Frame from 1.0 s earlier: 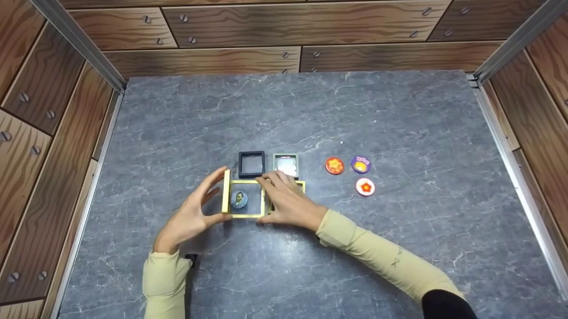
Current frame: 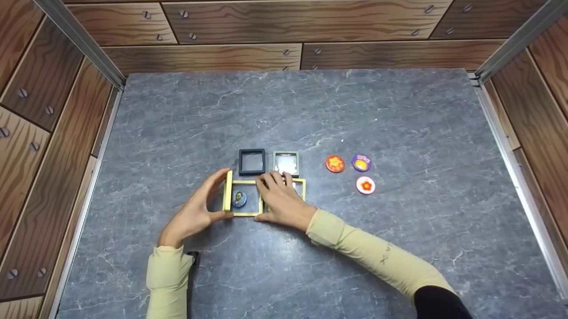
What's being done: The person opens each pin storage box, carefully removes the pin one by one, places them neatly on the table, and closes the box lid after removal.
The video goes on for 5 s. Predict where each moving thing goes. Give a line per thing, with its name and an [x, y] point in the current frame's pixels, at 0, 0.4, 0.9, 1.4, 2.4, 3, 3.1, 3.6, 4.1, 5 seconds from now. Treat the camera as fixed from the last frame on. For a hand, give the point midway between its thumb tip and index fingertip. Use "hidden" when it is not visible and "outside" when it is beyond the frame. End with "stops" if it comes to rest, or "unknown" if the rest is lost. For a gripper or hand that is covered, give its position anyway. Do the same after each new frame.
blue round portrait pin: [239, 198] [239, 198] [238, 200] [238, 199] [293, 193] [339, 185] stops
left hand: [241, 196] [240, 197] [241, 196] [242, 196] [244, 196] [249, 197] [250, 197] [253, 198] [254, 199] [257, 200]
right hand: [264, 202] [262, 202] [248, 204] [244, 207] [294, 196] [340, 187] [340, 188] [341, 189] [341, 188] [305, 181]

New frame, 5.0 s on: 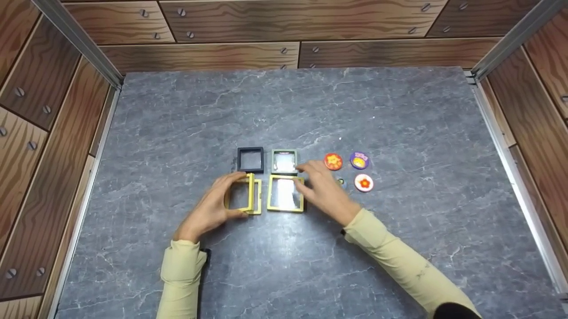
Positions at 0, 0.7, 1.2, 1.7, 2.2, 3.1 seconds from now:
right hand: [303, 179] [262, 186] [264, 189] stops

